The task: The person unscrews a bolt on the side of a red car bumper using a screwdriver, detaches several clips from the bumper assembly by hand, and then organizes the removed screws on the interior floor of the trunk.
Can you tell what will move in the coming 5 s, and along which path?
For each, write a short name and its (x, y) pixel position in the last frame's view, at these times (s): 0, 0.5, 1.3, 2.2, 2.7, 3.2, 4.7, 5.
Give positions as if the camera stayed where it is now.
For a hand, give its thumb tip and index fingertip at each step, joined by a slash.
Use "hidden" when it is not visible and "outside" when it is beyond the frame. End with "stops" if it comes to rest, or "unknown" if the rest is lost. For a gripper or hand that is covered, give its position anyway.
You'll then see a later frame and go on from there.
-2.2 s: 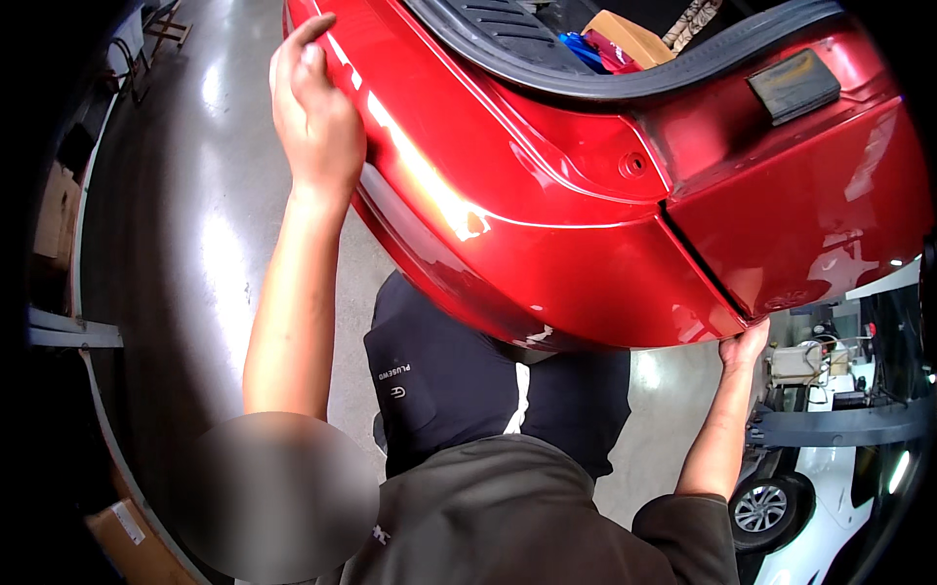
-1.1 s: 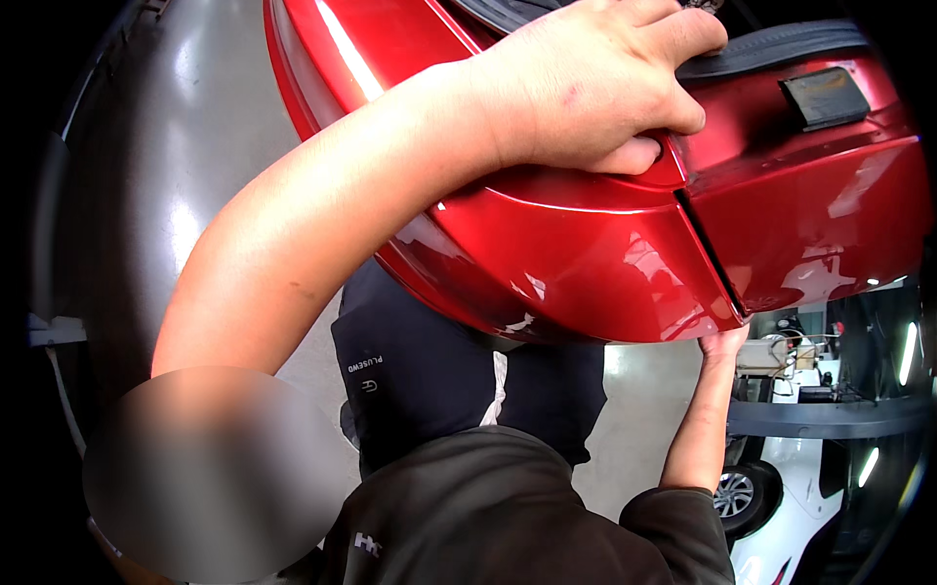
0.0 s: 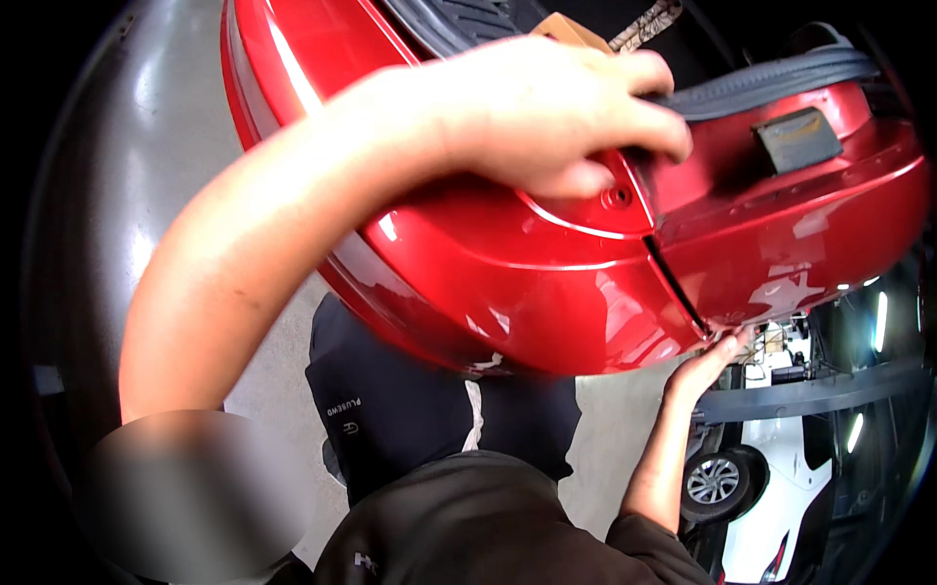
red rear bumper: (490, 278) (457, 249) (462, 245) (559, 333) (531, 321) (531, 340) (413, 288) (436, 298)
left hand: (597, 159)/(659, 149) (551, 142)/(561, 83) (534, 114)/(535, 68) (591, 212)/(639, 202) (589, 208)/(614, 212) (574, 212)/(614, 202) (494, 427)/(518, 431) (569, 437)/(579, 431)
right hand: (734, 338)/(748, 324) (748, 295)/(814, 299) (742, 346)/(792, 314) (682, 362)/(724, 343) (707, 315)/(696, 304) (689, 320)/(681, 316) (696, 331)/(681, 314) (696, 339)/(689, 329)

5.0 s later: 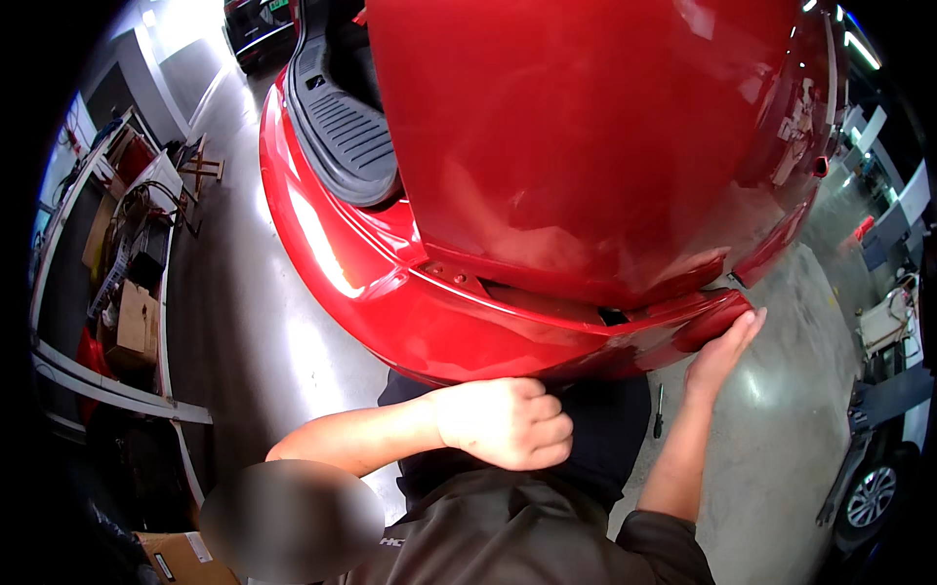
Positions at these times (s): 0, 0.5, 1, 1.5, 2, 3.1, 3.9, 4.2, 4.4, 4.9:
red rear bumper: (432, 329) (431, 324) (468, 334) (469, 337) (459, 329) (424, 307) (471, 327) (561, 328) (568, 316) (553, 326)
left hand: (542, 446)/(546, 439) (526, 447)/(528, 445) (542, 446)/(544, 441) (547, 446)/(546, 439) (536, 448)/(535, 442) (545, 448)/(543, 432) (536, 417)/(526, 419) (531, 422)/(528, 417) (611, 413)/(610, 408) (682, 371)/(678, 365)
right hand: (756, 317)/(761, 309) (556, 404)/(558, 392) (737, 295)/(744, 289) (683, 320)/(728, 287) (626, 354)/(693, 312) (594, 315)/(672, 283) (716, 347)/(744, 347) (729, 309)/(720, 287) (720, 307)/(706, 282) (701, 331)/(706, 315)

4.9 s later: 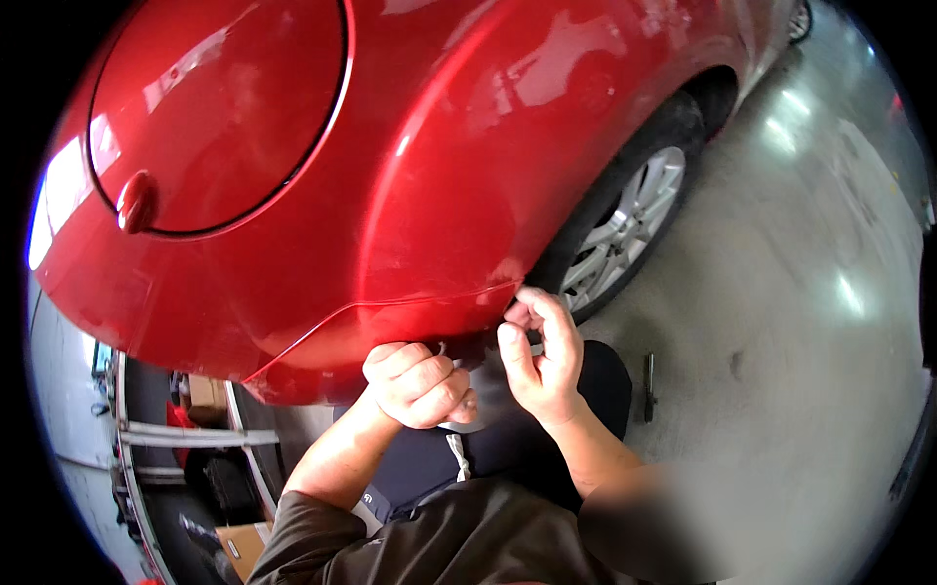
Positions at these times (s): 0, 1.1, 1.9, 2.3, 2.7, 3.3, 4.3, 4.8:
black-handled socket screwdriver: (649, 388) (639, 379) (636, 416) (424, 496) (228, 443) (175, 391) (201, 345) (227, 334)
left hand: (468, 380)/(459, 373) (452, 361)/(440, 353) (530, 365)/(503, 358) (407, 451)/(417, 446) (243, 476)/(243, 469) (184, 352)/(189, 356) (239, 309)/(245, 318) (261, 317)/(285, 288)
right hand: (511, 319)/(524, 293) (633, 400)/(650, 392) (626, 434)/(637, 420) (422, 486)/(459, 470) (247, 481)/(248, 469) (180, 416)/(195, 419) (211, 375)/(224, 378) (245, 346)/(256, 348)

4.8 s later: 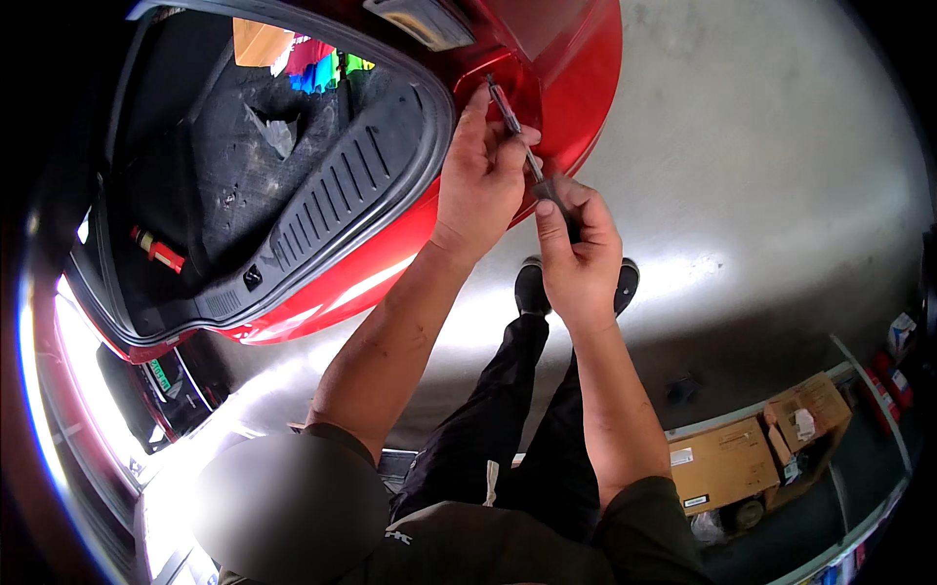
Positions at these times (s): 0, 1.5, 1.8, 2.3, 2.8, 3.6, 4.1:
black-handled socket screwdriver: (536, 173) (531, 180) (542, 180) (553, 176) (554, 177) (560, 173) (544, 175)
left hand: (514, 140)/(488, 93) (507, 94)/(532, 103) (509, 88)/(527, 94) (517, 84)/(532, 85) (518, 86)/(532, 86) (522, 84)/(534, 83) (515, 92)/(538, 101)
right hand: (541, 207)/(548, 191) (552, 179)/(535, 177) (572, 222)/(551, 214) (599, 200)/(559, 206) (604, 216)/(574, 204) (612, 213)/(559, 218) (574, 208)/(529, 215)

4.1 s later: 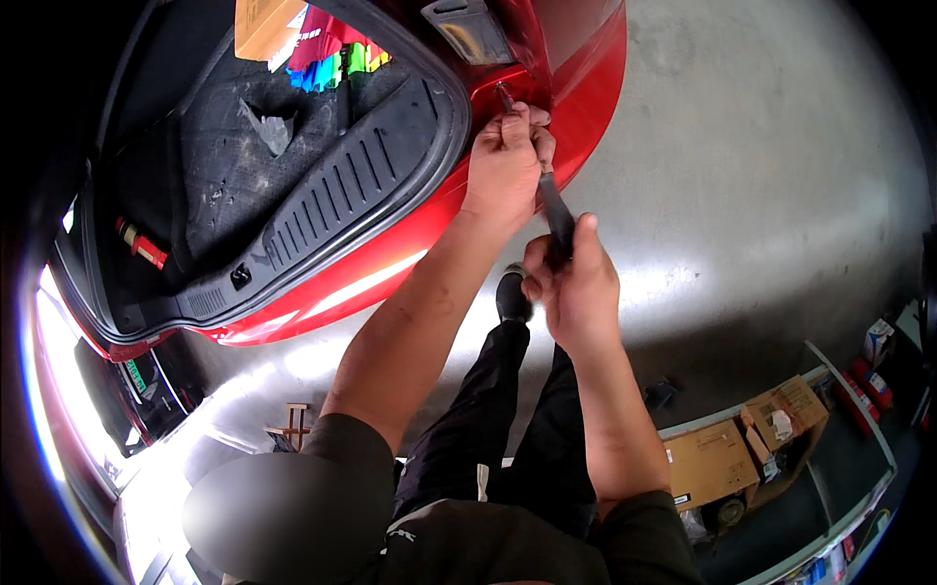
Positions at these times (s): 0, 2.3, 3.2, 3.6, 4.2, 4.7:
black-handled socket screwdriver: (548, 187) (558, 186) (550, 186) (546, 185) (545, 173) (542, 165)
left hand: (525, 107)/(545, 117) (537, 98)/(531, 107) (530, 100)/(526, 108) (524, 99)/(524, 104) (503, 154)/(521, 153) (356, 161)/(348, 152)
right hand: (574, 219)/(533, 224) (601, 230)/(553, 219) (575, 225)/(565, 212) (553, 221)/(555, 210) (586, 209)/(547, 201) (553, 188)/(538, 203)

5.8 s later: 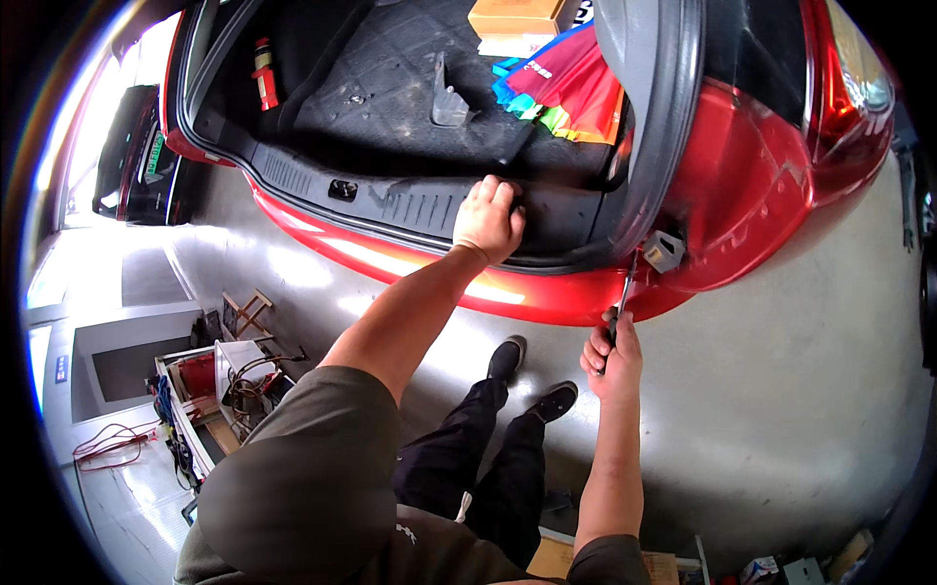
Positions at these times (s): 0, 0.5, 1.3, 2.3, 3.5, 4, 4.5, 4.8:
black-handled socket screwdriver: (618, 310) (626, 295) (609, 310) (286, 348) (268, 177) stops
small metal screw: hidden hidden hidden hidden hidden (369, 102) (371, 78) (358, 84)
left hand: (517, 210)/(517, 192) (520, 211)/(518, 194) (517, 209)/(514, 191) (296, 366)/(304, 338) (284, 150)/(282, 146) (285, 155)/(283, 149) stops
right hand: (634, 314)/(609, 320) (624, 301)/(609, 318) (626, 284)/(608, 288) (280, 329)/(282, 326) (348, 119)/(351, 116) (371, 102)/(373, 98) (370, 80)/(371, 80) (360, 76)/(355, 75)

